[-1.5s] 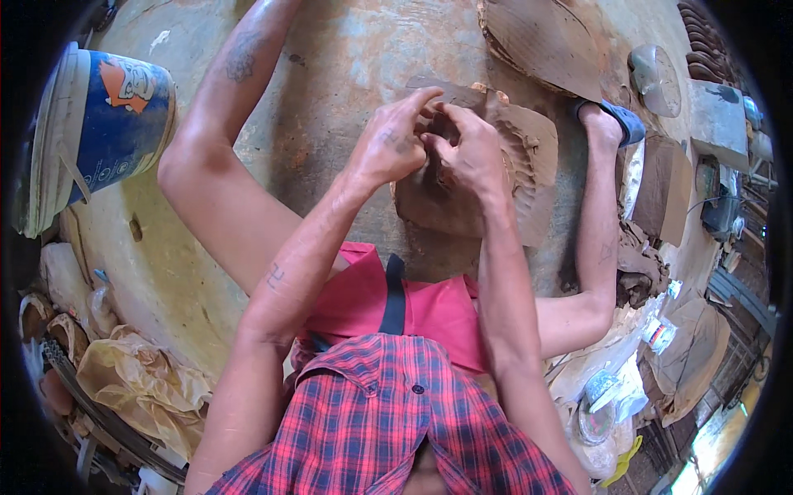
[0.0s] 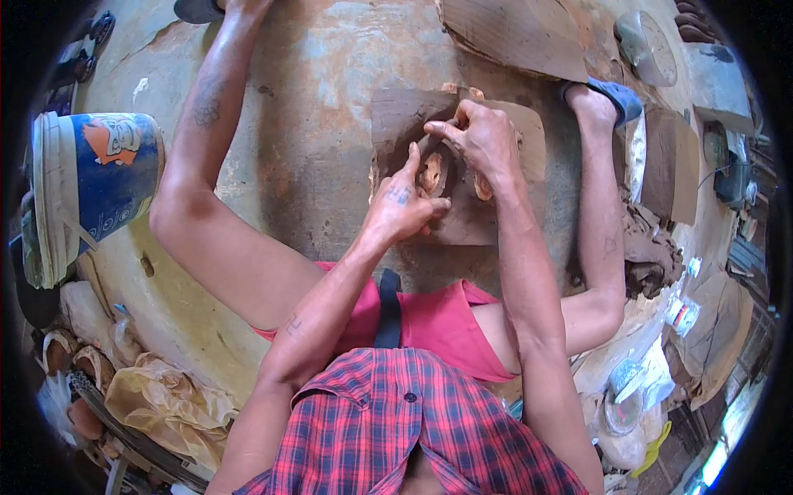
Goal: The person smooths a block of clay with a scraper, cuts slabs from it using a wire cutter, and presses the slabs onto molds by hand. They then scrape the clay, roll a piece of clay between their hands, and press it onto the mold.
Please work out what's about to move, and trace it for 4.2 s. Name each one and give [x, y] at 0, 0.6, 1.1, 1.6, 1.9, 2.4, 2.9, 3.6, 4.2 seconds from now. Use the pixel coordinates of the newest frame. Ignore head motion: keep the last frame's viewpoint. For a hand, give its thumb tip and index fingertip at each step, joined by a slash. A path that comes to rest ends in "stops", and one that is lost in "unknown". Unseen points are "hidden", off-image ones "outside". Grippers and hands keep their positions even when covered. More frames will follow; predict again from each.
left hand: [441, 202]/[406, 147] [440, 193]/[421, 138] [433, 186]/[431, 129] [431, 183]/[448, 127] [378, 129]/[356, 100] [362, 128]/[379, 114] [363, 124]/[387, 113] [359, 125]/[388, 120] [353, 124]/[385, 121]
right hand: [427, 126]/[459, 127] [445, 137]/[443, 125] [450, 137]/[452, 136] [456, 156]/[452, 133] [457, 157]/[449, 139] [459, 164]/[460, 148] [455, 179]/[461, 161] [447, 197]/[456, 176] [429, 210]/[448, 191]

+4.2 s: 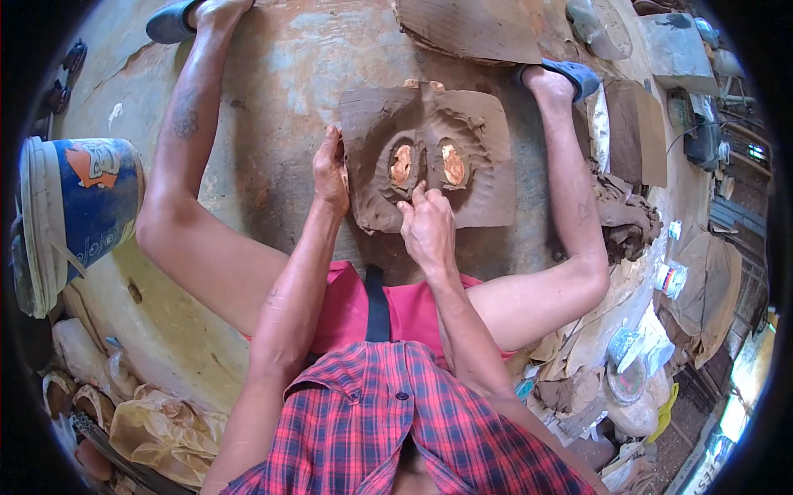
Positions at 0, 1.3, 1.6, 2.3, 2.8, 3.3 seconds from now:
left hand: [326, 128]/[356, 124] [342, 129]/[356, 125] [345, 131]/[349, 120] [339, 150]/[335, 129] [335, 150]/[330, 129] [342, 149]/[336, 130]
right hand: [406, 203]/[422, 183] [402, 201]/[447, 168] [414, 193]/[454, 164] [439, 183]/[426, 135] [415, 221]/[422, 220] [410, 160]/[426, 133]

